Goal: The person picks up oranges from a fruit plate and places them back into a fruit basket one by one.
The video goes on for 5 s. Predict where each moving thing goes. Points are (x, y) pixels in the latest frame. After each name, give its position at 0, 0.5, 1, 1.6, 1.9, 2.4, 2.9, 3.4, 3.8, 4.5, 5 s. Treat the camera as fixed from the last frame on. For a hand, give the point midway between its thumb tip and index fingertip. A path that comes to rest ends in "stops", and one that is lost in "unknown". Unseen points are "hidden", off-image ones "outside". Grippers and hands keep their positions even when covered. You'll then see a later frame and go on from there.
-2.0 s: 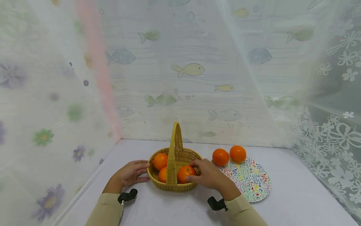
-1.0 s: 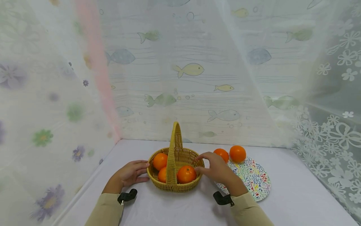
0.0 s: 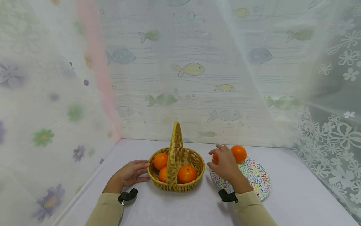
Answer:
right hand: (207, 159) (214, 154) (217, 154) (218, 156) (218, 156) (220, 156) (218, 158) (216, 156) (215, 153) (213, 149) (212, 151)

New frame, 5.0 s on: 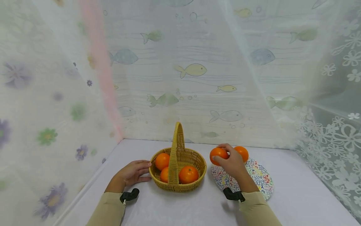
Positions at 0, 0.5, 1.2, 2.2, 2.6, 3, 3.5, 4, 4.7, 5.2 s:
orange: (219, 156) (218, 155) (214, 154) (204, 155) (199, 152) (194, 152) (190, 152) (184, 154) (182, 159) (183, 159)
right hand: (214, 152) (213, 152) (211, 151) (201, 152) (195, 151) (190, 151) (185, 151) (180, 153) (179, 157) (180, 158)

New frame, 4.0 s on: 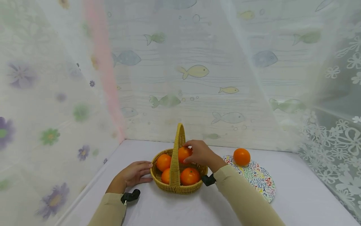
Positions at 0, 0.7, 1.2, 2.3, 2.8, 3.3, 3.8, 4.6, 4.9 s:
right hand: (181, 154) (181, 158) (181, 159) (188, 158) (195, 156) (209, 152) (224, 149) (237, 151) (239, 152)

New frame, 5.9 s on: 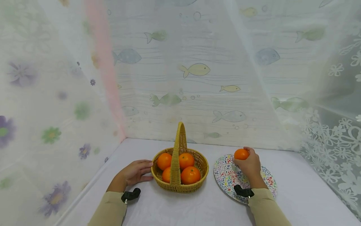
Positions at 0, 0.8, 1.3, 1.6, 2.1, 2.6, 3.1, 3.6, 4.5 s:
orange: (242, 156) (243, 153) (241, 150) (242, 149) (240, 146) (235, 145) (223, 146) (209, 151) (200, 158)
right hand: (239, 154) (241, 152) (240, 147) (239, 145) (239, 143) (233, 143) (221, 145) (206, 150) (197, 157)

